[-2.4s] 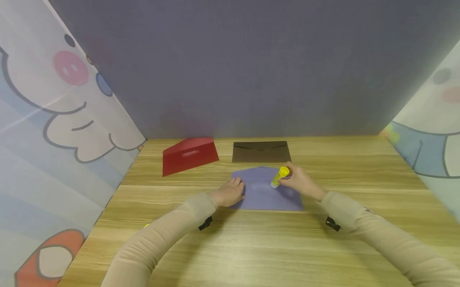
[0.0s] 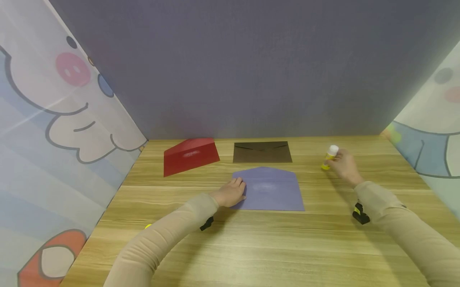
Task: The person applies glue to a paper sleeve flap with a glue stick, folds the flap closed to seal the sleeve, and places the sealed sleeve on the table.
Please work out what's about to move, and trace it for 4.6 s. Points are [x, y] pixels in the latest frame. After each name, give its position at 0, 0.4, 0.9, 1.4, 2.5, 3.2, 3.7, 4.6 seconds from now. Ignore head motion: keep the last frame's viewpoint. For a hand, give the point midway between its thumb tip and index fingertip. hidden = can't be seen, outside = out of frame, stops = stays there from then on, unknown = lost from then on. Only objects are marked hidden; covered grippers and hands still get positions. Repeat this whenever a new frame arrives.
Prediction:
left hand: [245, 194] [245, 194] [245, 194] [245, 194] [245, 194] [245, 195] [244, 195] [245, 184]
right hand: [335, 158] [338, 159] [338, 160] [337, 160] [317, 161] [286, 193] [286, 195] [285, 187]

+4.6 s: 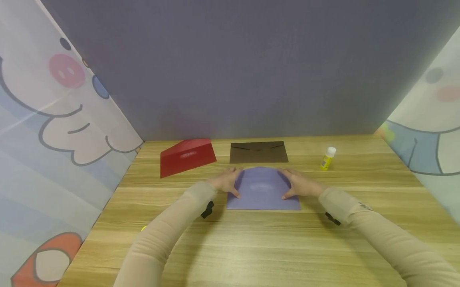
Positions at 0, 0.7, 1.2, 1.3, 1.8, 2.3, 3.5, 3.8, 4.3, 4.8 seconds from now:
left hand: [242, 184] [241, 182] [240, 182] [240, 182] [240, 185] [240, 189] [242, 196] stops
right hand: [281, 186] [280, 181] [281, 182] [281, 183] [280, 187] [280, 191] [272, 192] [258, 195] unknown

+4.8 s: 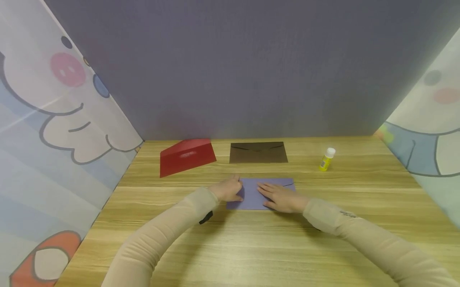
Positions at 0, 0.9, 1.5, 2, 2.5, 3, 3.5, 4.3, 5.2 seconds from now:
left hand: [242, 195] [242, 195] [242, 195] [241, 196] [241, 196] [241, 197] [240, 197] [232, 183] [228, 187]
right hand: [261, 200] [270, 195] [252, 199] [256, 202] unknown

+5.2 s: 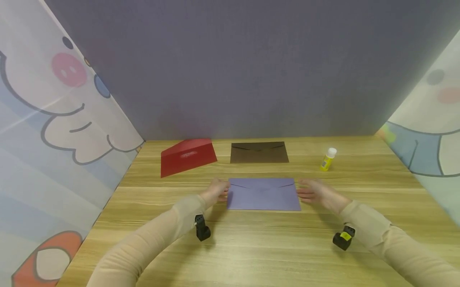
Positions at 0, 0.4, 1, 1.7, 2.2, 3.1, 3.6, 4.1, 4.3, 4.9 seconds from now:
purple paper envelope: [263, 194] [263, 193] [263, 181] [262, 161] [260, 157] stops
left hand: [229, 187] [227, 189] [228, 179] [228, 161] unknown
right hand: [303, 186] [301, 190] [300, 182] [293, 161] [289, 157] [289, 160] [288, 161] [285, 163] [280, 163] [264, 163]

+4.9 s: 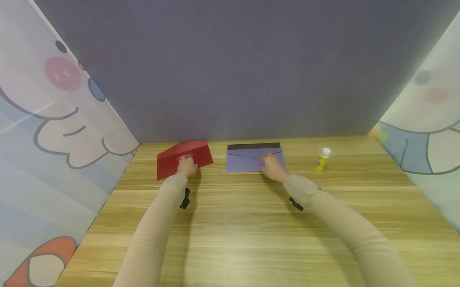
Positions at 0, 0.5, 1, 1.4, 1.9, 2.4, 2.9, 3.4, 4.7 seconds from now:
red paper envelope: [185, 159] [185, 162] [188, 169] [193, 179] [201, 193] [202, 199] [207, 204] [209, 204] [241, 204]
left hand: [192, 167] [192, 167] [196, 176] [201, 189] [207, 207] [208, 215] [214, 224] [207, 217] [231, 219]
right hand: [259, 164] [262, 170] [262, 175] [263, 180] [264, 183] [250, 186] [237, 178] [239, 192] [270, 218]

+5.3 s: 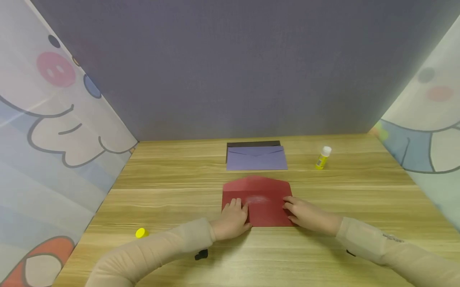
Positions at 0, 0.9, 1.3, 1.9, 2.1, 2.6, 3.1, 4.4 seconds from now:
yellow glue stick: [323, 158] [323, 158] [323, 158] [323, 158] [323, 158] [323, 158] [321, 156] [278, 179]
left hand: [249, 219] [241, 214] stops
right hand: [289, 217] [290, 217] [291, 208] [327, 166] [331, 161] [328, 158] [325, 155] [281, 182]

